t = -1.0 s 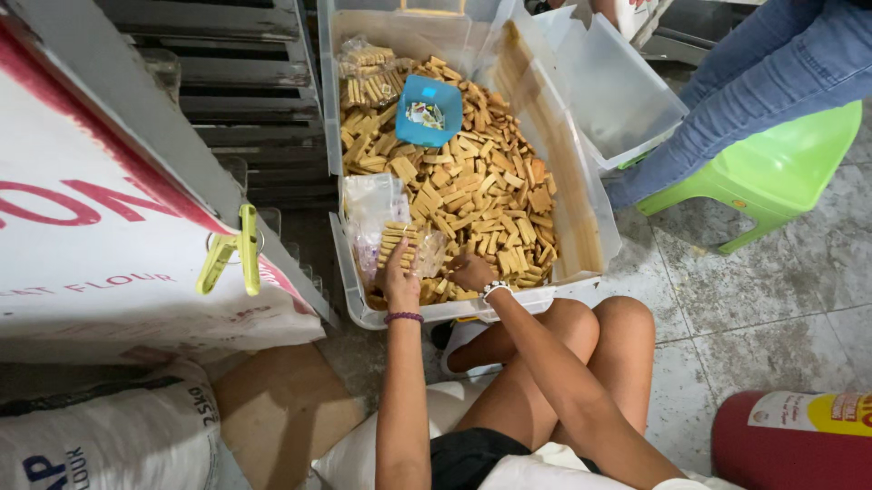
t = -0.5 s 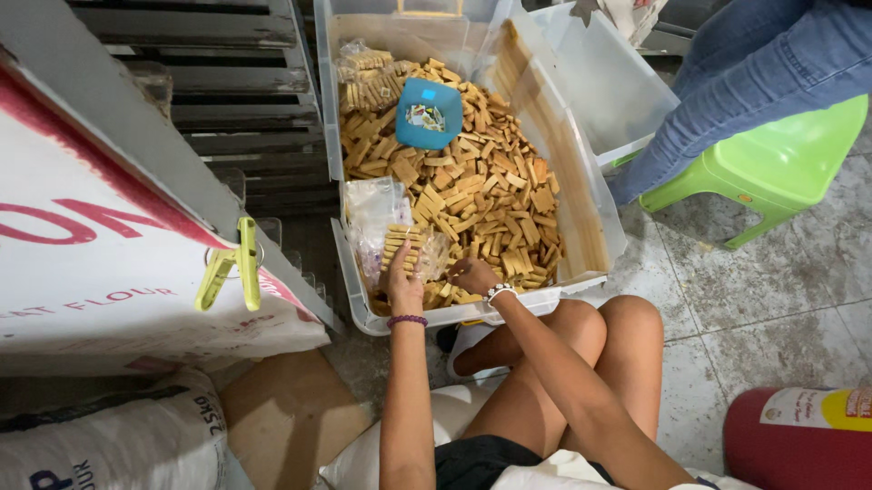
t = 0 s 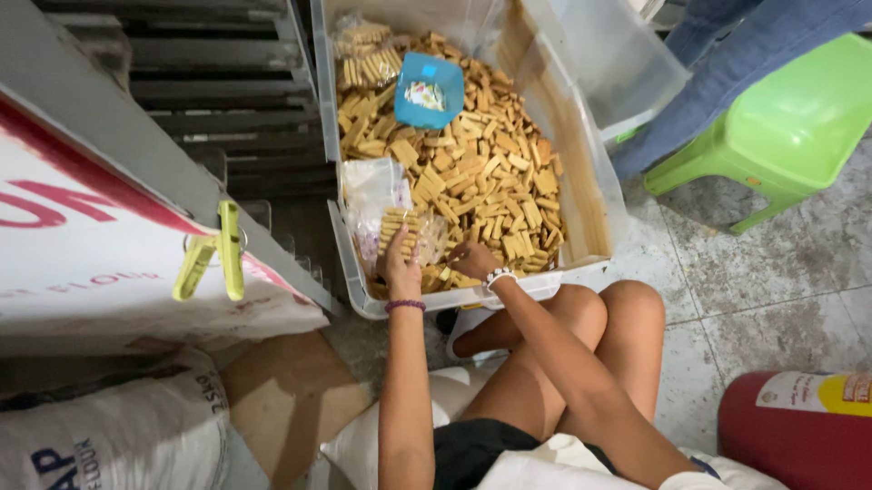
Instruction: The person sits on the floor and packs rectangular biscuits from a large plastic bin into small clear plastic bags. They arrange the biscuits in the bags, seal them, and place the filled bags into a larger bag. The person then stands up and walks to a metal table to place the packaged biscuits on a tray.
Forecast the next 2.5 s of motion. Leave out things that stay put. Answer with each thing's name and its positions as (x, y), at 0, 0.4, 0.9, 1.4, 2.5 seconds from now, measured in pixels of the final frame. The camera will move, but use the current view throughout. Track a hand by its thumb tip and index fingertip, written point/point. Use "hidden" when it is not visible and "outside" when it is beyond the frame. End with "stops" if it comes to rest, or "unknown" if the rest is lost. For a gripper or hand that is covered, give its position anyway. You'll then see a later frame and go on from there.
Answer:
clear plastic bag of biscuits: (410, 235) (409, 236) (401, 208) (401, 209) (454, 247)
left hand: (400, 232)/(399, 228) (397, 235)/(399, 228) (393, 209)/(393, 203) (393, 207)/(392, 203) (445, 245)/(443, 234)
right hand: (449, 265)/(449, 258) (453, 244)/(452, 242) (499, 206)/(495, 203) (509, 205)/(506, 202) (490, 264)/(485, 251)

